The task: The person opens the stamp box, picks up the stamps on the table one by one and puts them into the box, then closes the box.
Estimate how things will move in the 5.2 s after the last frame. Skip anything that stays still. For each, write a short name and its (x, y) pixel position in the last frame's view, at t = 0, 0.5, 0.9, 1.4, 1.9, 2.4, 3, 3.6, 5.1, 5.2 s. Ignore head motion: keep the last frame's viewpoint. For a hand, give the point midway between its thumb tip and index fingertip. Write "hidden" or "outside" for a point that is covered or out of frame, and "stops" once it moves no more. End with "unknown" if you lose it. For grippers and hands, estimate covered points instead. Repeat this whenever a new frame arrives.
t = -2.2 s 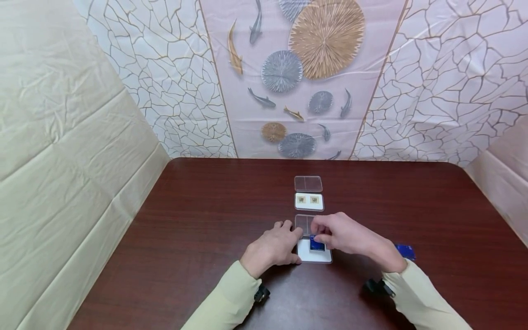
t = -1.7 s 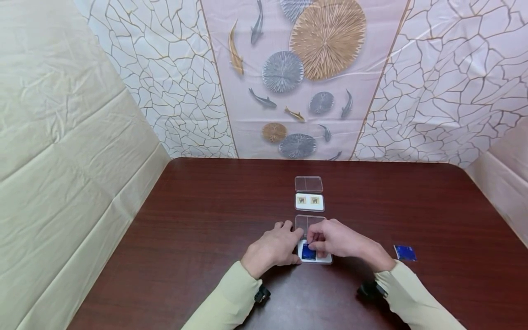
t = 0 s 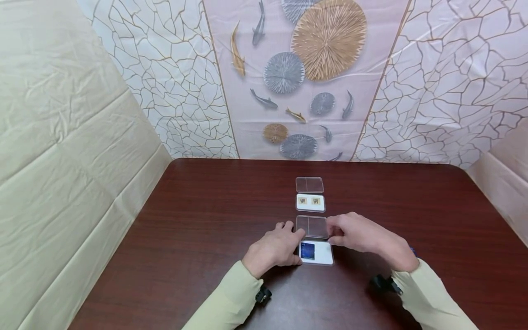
blue stamp: (406, 252) (406, 252) (406, 252) (406, 252) (406, 252) (406, 252) (405, 252) (404, 252) (408, 242) (408, 242)
right hand: (334, 239) (341, 233) (356, 233) (373, 232) (385, 236) (398, 235) (407, 246) (408, 251) (412, 240) (411, 240)

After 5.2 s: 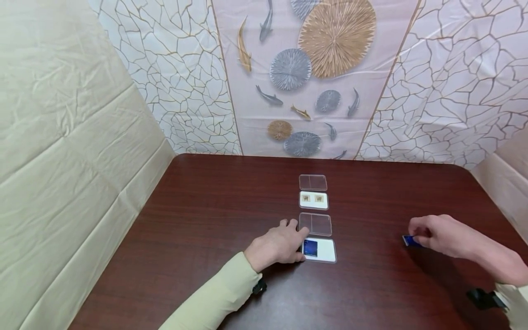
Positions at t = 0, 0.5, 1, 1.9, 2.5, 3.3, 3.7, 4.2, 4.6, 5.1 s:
blue stamp: (412, 241) (408, 237) (397, 236) (384, 233) (373, 232) (361, 233) (353, 231) (344, 232) (337, 237) (329, 244)
right hand: (415, 239) (409, 235) (399, 232) (386, 230) (377, 230) (364, 230) (356, 227) (346, 229) (339, 233) (330, 239)

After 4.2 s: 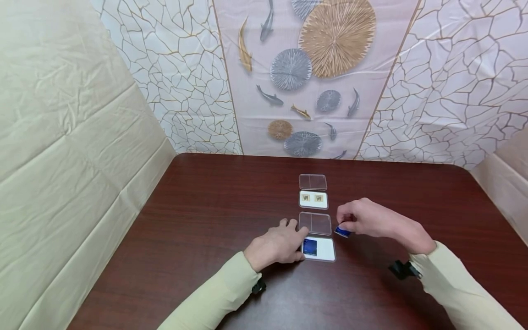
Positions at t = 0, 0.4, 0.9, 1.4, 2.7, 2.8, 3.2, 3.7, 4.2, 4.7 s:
blue stamp: (343, 231) (337, 236) (328, 243) (326, 246) stops
left hand: (309, 245) (308, 246) (308, 246) (308, 245) (309, 241) (310, 238) (312, 229) (309, 224) stops
right hand: (346, 228) (338, 232) (330, 238) (327, 240) (330, 236) (330, 234) (332, 227) stops

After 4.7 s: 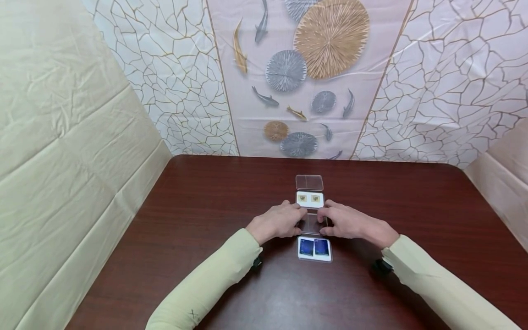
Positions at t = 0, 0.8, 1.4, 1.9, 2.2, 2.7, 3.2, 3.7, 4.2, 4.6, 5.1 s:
clear plastic box lid: (312, 224) (312, 223) (312, 221) (312, 224) (312, 227) (314, 232) (314, 241) (313, 247) stops
left hand: (306, 225) (307, 225) (309, 223) (309, 226) (308, 230) (309, 235) (309, 243) (309, 248) stops
right hand: (326, 227) (325, 227) (326, 227) (326, 231) (327, 234) (328, 239) (329, 247) (329, 253) stops

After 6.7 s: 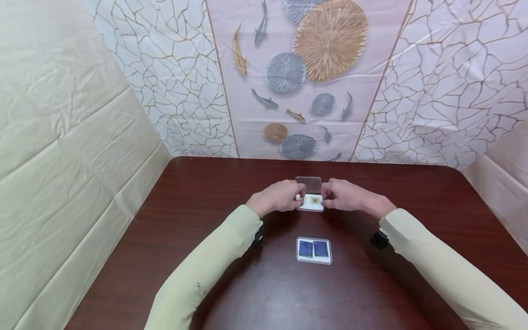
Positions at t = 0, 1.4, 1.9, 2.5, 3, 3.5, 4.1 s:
left hand: (307, 199) (305, 182) (305, 185) (306, 186) (304, 186) (305, 188) (307, 193)
right hand: (328, 201) (321, 186) (320, 187) (320, 188) (320, 188) (321, 188) (324, 193)

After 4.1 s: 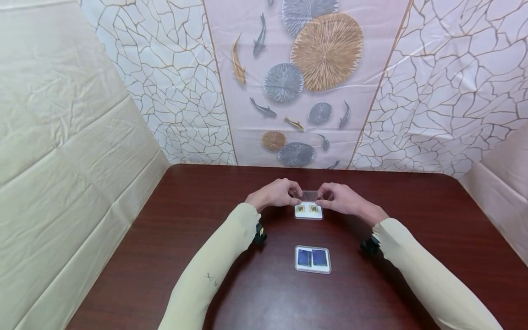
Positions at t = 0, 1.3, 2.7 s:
clear plastic box lid: (309, 196) (309, 208) (310, 210)
left hand: (305, 200) (305, 209) (306, 212)
right hand: (322, 200) (322, 212) (323, 215)

